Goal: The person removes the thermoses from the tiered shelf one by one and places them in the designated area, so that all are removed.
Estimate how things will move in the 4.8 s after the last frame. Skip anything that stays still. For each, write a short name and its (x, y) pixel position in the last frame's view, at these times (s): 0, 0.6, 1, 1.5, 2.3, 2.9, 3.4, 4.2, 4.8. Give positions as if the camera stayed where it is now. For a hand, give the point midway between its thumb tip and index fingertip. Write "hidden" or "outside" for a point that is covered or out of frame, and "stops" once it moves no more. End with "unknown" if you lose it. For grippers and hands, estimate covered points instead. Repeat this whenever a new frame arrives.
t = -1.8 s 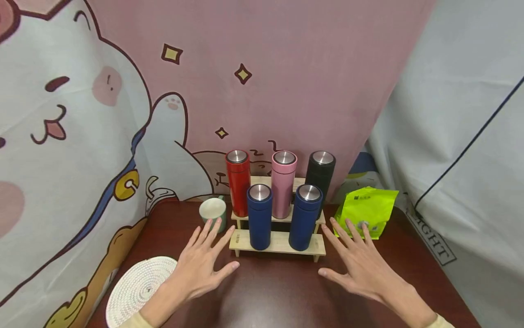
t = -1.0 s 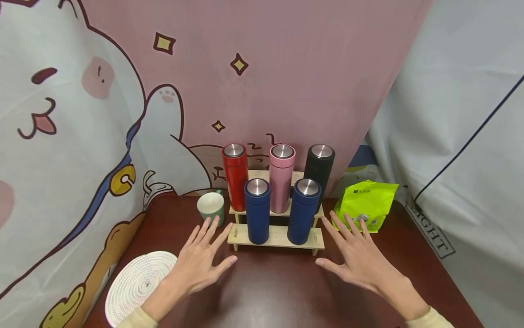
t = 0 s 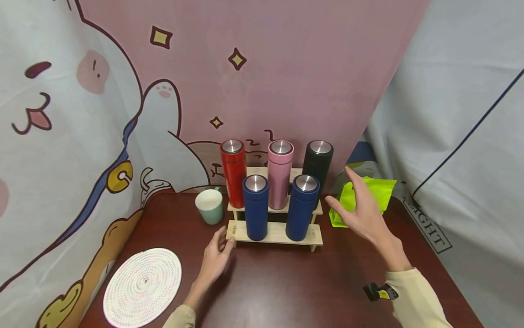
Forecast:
black thermos: (316, 169) (316, 169) (316, 169) (314, 166) (324, 174) (336, 185) (350, 193) (376, 208) (393, 219)
right hand: (342, 183) (336, 160) (329, 150) (324, 148) (335, 151) (351, 159) (368, 166) (400, 186) (419, 196)

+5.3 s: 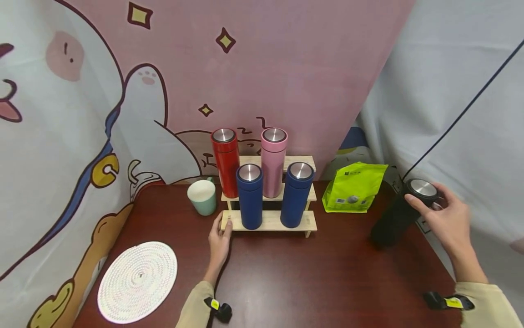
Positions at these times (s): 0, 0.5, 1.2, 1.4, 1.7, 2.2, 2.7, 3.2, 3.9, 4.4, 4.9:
black thermos: (401, 214) (414, 222) (425, 226) (423, 225) (421, 224) (431, 226) stops
right hand: (426, 191) (440, 197) (451, 202) (452, 202) (456, 202) (462, 196) (453, 172) (426, 154) (398, 137) (379, 128) (356, 122)

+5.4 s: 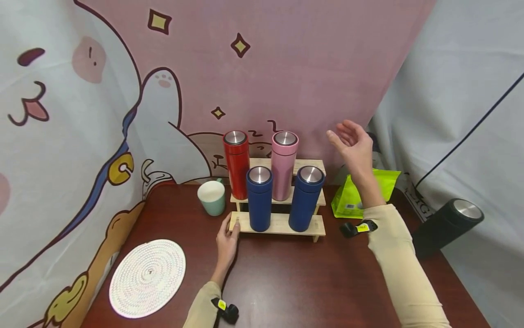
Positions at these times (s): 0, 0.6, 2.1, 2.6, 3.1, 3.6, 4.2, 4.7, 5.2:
pink thermos: (283, 166) (283, 166) (283, 166) (290, 166) (300, 162) (318, 158) (340, 163) (351, 167) (371, 179)
right hand: (342, 126) (321, 126) (289, 142) (298, 142) (312, 139) (332, 137) (358, 134) (374, 137) (394, 149)

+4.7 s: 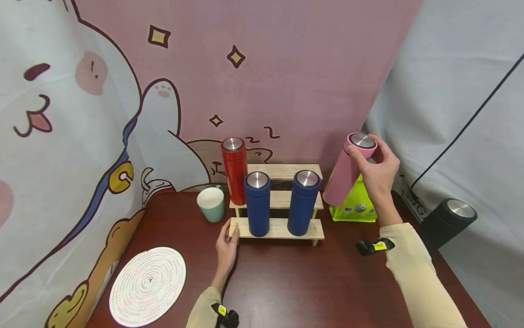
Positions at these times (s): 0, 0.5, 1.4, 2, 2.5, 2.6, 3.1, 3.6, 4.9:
pink thermos: (346, 170) (364, 181) (388, 205) (393, 220) (398, 227) (399, 228) stops
right hand: (366, 141) (386, 152) (409, 180) (413, 198) (417, 206) (419, 207) (424, 209) (427, 202) (381, 144)

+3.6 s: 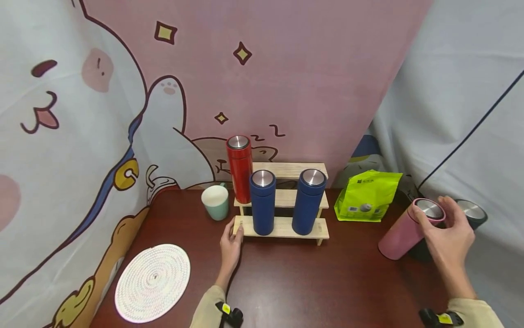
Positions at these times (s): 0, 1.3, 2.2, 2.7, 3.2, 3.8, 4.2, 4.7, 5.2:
right hand: (436, 202) (389, 143) (344, 130) (320, 127) (293, 127) (257, 132) (246, 136) (243, 142) (245, 144)

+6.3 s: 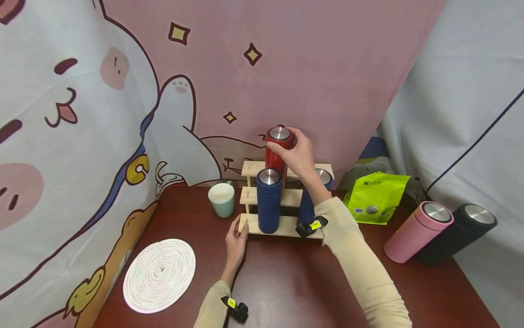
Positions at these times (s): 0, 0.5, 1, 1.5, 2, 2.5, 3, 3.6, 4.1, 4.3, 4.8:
red thermos: (276, 159) (290, 164) (299, 163) (311, 162) (325, 160) (340, 168) (353, 176) (368, 191) (377, 211) (379, 218) (378, 231)
right hand: (283, 136) (296, 134) (309, 134) (322, 134) (337, 135) (353, 139) (369, 145) (387, 162) (398, 184) (401, 193) (400, 206)

